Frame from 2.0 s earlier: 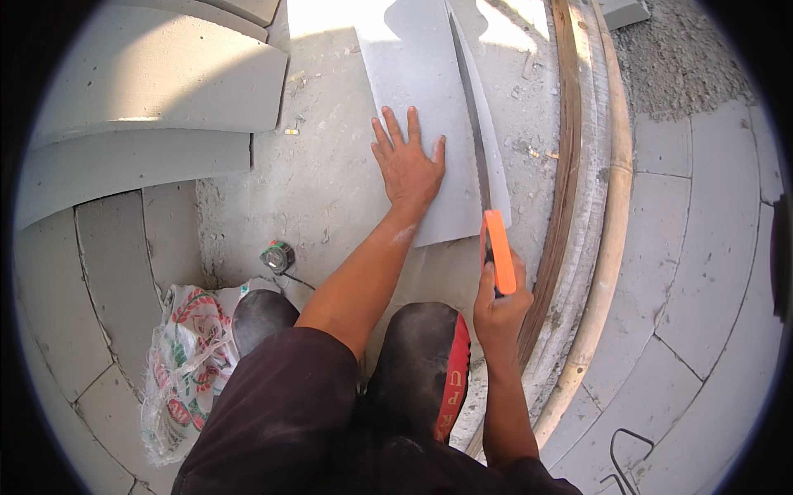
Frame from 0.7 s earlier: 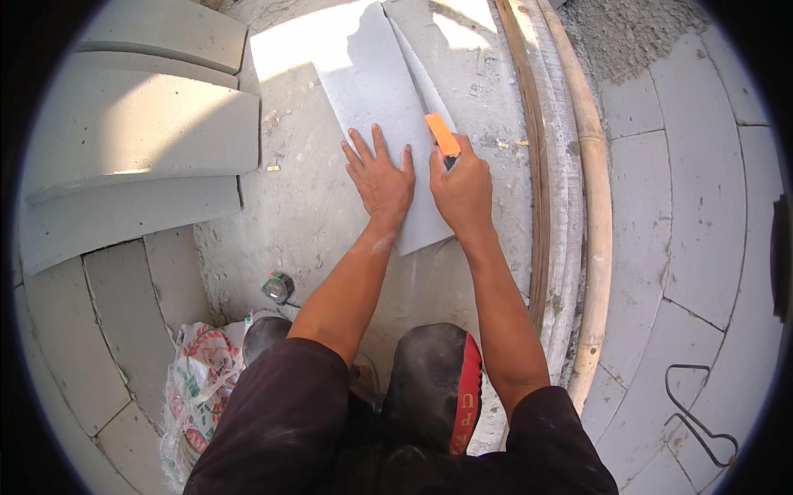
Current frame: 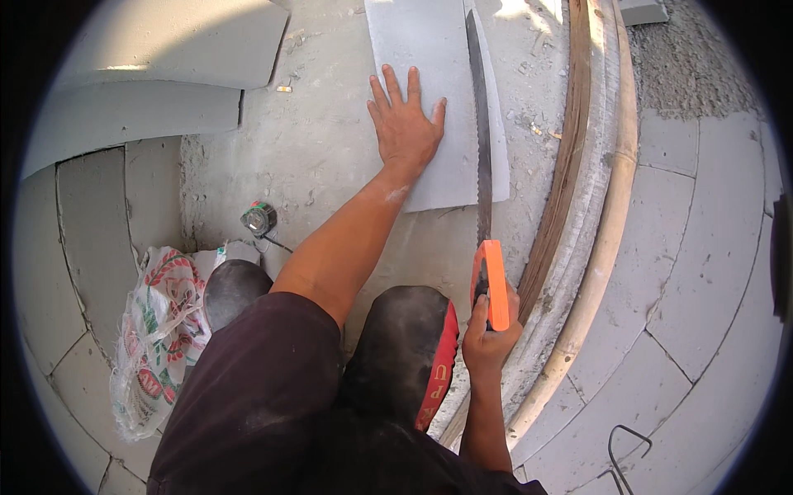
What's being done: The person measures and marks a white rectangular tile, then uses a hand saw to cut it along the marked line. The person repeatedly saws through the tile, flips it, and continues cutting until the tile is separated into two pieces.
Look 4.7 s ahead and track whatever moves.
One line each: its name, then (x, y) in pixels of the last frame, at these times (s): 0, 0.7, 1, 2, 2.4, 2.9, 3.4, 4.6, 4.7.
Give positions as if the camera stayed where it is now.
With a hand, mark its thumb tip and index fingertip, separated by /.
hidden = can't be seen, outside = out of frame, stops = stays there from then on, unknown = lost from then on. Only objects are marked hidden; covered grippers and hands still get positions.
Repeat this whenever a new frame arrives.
hand saw with orange handle: (486, 238) (486, 161) (490, 156) (480, 204) (481, 124) (485, 218) (478, 279) (482, 252) (481, 278)
right hand: (485, 263)/(501, 243) (485, 217)/(498, 195) (488, 206)/(501, 187) (476, 261)/(492, 238) (479, 179)/(493, 162) (478, 268)/(490, 246) (475, 311)/(487, 293) (478, 295)/(490, 275) (477, 318)/(489, 302)

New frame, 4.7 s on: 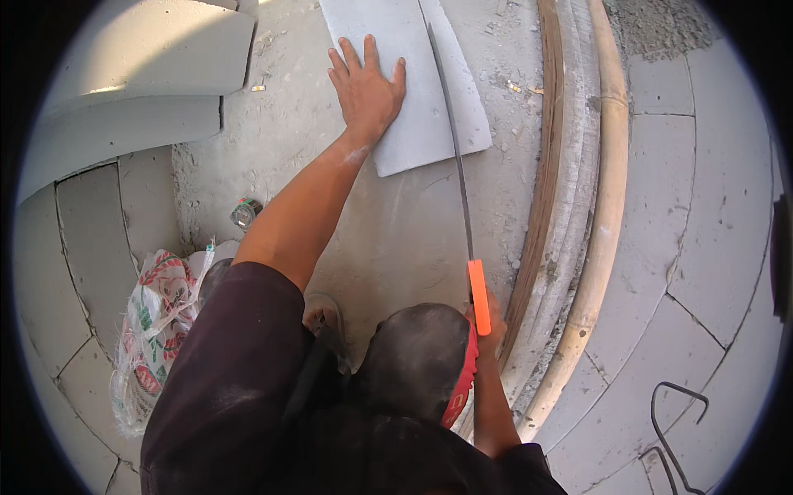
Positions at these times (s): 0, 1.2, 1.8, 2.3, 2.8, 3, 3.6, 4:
hand saw with orange handle: (471, 251) (468, 209) (476, 217) (459, 139) (442, 65) (443, 86) (452, 84) (472, 192)
white rectangular tile block: (403, 49) (387, 25) (393, 29) (376, 23) (380, 23) (378, 24) (386, 23) hidden
right hand: (472, 295)/(481, 276) (473, 263)/(485, 239) (484, 260)/(491, 232) (470, 199)/(473, 167) (450, 111)/(456, 89) (447, 137)/(459, 113) (456, 133)/(465, 114) (477, 232)/(487, 199)

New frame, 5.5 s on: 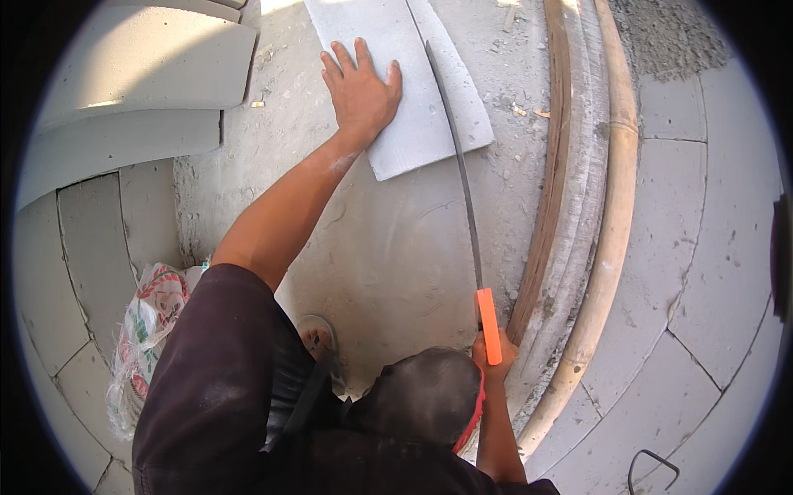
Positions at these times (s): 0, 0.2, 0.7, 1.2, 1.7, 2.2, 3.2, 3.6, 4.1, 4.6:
hand saw with orange handle: (480, 276) (465, 169) (439, 76) (457, 147) (454, 132) (453, 133) (459, 112) (465, 175) (467, 140) (466, 155)
white rectangular tile block: (399, 49) (390, 50) (371, 26) (387, 50) (389, 45) (367, 28) (384, 26) (379, 38) (386, 44) (394, 50)
right hand: (484, 317)/(486, 308) (469, 219)/(473, 226) (449, 131)/(454, 141) (466, 201)/(468, 207) (460, 188)/(464, 191) (460, 188)/(463, 191) (451, 151)/(455, 157) (467, 232)/(472, 232) (469, 196)/(475, 203) (476, 206)/(478, 210)

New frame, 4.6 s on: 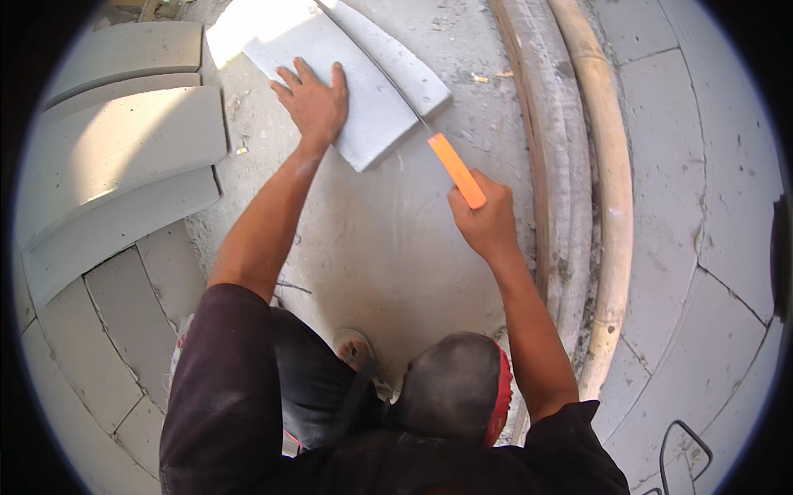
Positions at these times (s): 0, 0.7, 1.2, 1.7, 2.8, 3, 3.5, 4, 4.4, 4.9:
hand saw with orange handle: (436, 140) (435, 145) (391, 179) (398, 183) (413, 213) (386, 156) (412, 233) (401, 218) (329, 74) (331, 120)
white rectangular tile block: (341, 62) (320, 53) (313, 65) (317, 72) (315, 67) (315, 66) (301, 56) (303, 44) (287, 50) (290, 48)
left hand: (338, 59)/(293, 52) (402, 149)/(368, 98) (342, 122)/(318, 85) (343, 109)/(314, 81) unknown
right hand: (461, 186)/(464, 189) (449, 184)/(459, 168) (402, 232)/(411, 197) (419, 244)/(421, 202) (433, 263)/(432, 227) (408, 210)/(409, 165) (433, 286)/(432, 245) (414, 256)/(413, 210) (337, 108)/(351, 72) (346, 166)/(360, 129)

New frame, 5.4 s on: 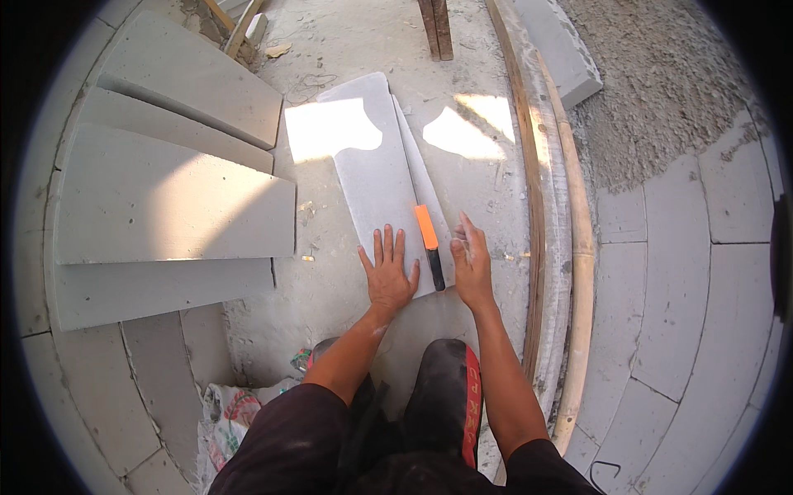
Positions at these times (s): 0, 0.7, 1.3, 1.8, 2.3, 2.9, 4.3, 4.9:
hand saw with orange handle: (421, 210) (421, 210) (421, 210) (421, 210) (421, 210) (421, 210) (497, 366) (512, 405)
white rectangular tile block: (382, 179) (368, 177) (367, 194) (358, 203) (374, 218) (371, 220) (399, 338) (443, 437)
left hand: (414, 265)/(397, 232) (408, 277)/(395, 246) (374, 76)/(349, 93) (373, 82)/(342, 90) (389, 110)/(349, 119) (377, 86)/(299, 90) (421, 261)/(262, 164) (541, 424)/(567, 304)
right hand: (449, 239)/(464, 215) (442, 178)/(462, 158) (442, 178)/(461, 160) (443, 169)/(459, 155) (444, 165)/(456, 155) (434, 239)/(433, 202) (509, 453)/(525, 429) outside/(532, 470)

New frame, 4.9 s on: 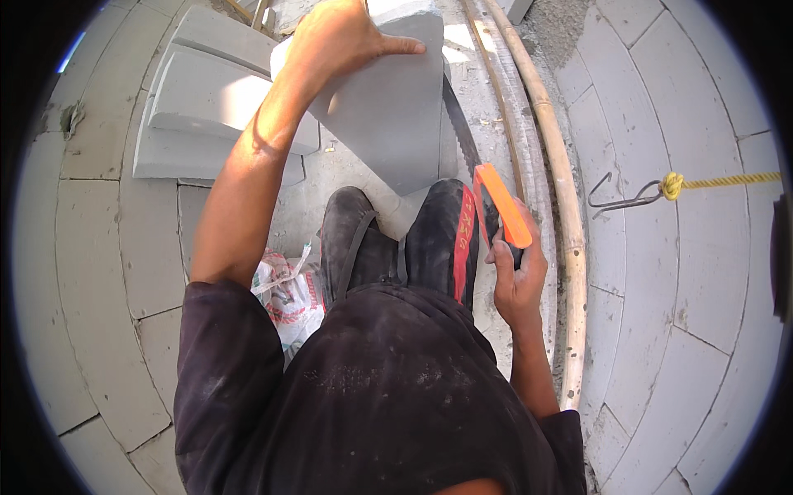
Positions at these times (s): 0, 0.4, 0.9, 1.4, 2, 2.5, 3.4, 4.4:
hand saw with orange handle: (483, 171) (480, 209) (477, 167) (465, 129) (463, 133) (448, 146) (446, 154) (406, 111)
white rectangular tile block: (390, 105) (400, 103) (394, 97) (395, 107) (392, 111) (379, 102) (391, 95) (353, 73)
left hand: (423, 52)/outside (420, 20)/outside (400, 12)/outside (439, 27)/(415, 1) (418, 14)/outside (398, 18)/outside (405, 38)/outside (356, 32)/outside
right hand: (497, 243)/(513, 208) (495, 279)/(511, 243) (496, 229)/(505, 207) (476, 175)/(489, 168) (466, 182)/(482, 175) (452, 196)/(465, 184) (454, 201)/(468, 189) (413, 142)/(426, 133)

